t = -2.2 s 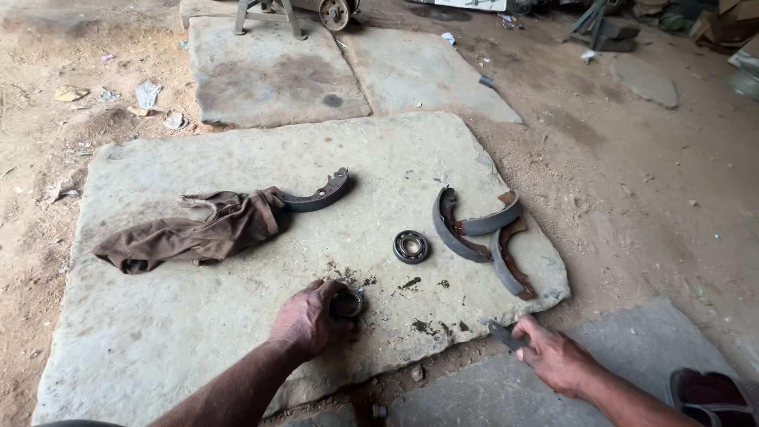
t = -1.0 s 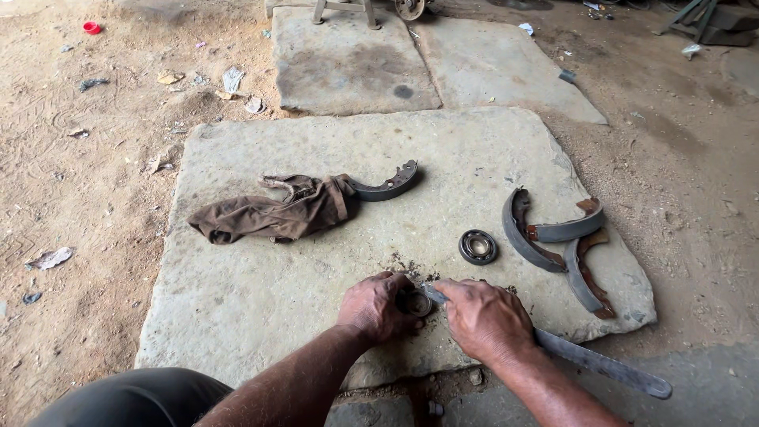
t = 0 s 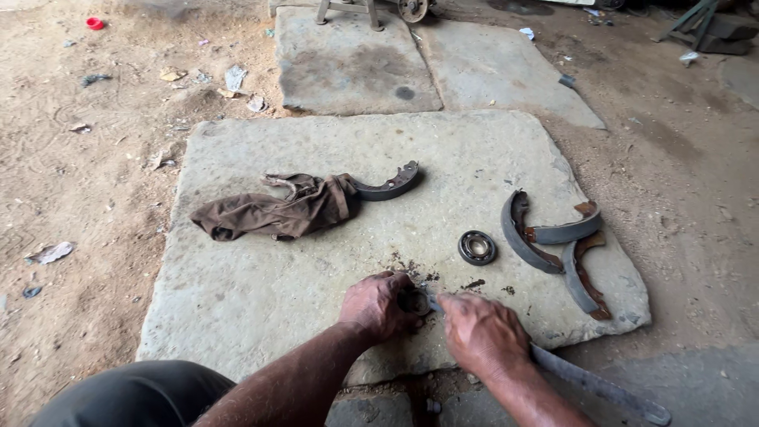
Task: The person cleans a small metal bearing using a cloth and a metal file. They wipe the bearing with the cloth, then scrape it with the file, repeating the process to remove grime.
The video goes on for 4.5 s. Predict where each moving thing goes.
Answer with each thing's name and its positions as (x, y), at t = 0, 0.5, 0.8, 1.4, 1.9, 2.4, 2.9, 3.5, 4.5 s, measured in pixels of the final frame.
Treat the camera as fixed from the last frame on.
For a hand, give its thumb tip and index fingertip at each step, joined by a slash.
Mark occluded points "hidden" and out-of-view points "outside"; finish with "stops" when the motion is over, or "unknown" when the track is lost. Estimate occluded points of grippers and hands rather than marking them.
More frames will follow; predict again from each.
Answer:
long flat metal file: (543, 357) (545, 371) (543, 367) (535, 370) (541, 366) (537, 370) (536, 369) (531, 373) (520, 375)
right hand: (452, 310)/(444, 295) (455, 314)/(453, 297) (454, 314)/(451, 294) (443, 313)/(439, 297) (453, 321)/(451, 299) (450, 314)/(444, 298) (449, 324)/(446, 318) (444, 322)/(442, 313) (435, 316)/(432, 294)

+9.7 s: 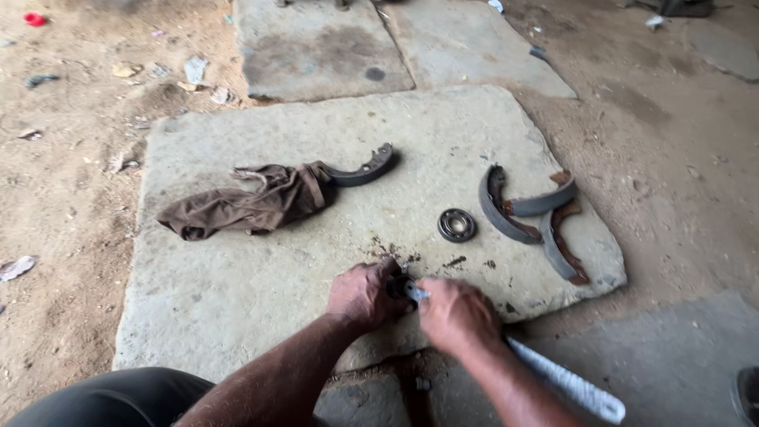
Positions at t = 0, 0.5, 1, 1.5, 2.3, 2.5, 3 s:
small dark grimy bearing ring: (398, 287) (398, 282) (390, 269) (388, 271) (388, 274) (393, 277) (398, 278)
long flat metal file: (517, 348) (509, 349) (415, 270) (405, 270) (402, 272) (408, 271) (440, 348)
left hand: (409, 305)/(393, 279) (411, 294)/(393, 272) (389, 289)/(384, 249) (397, 287)/(385, 258) (400, 289)/(384, 270) (402, 290)/(385, 270) (403, 299)/(387, 261)
right hand: (429, 305)/(427, 291) (421, 294)/(417, 285) (420, 286)/(419, 264) (418, 284)/(411, 265) (409, 290)/(411, 271) (409, 278)/(408, 255) (417, 272)/(420, 253)

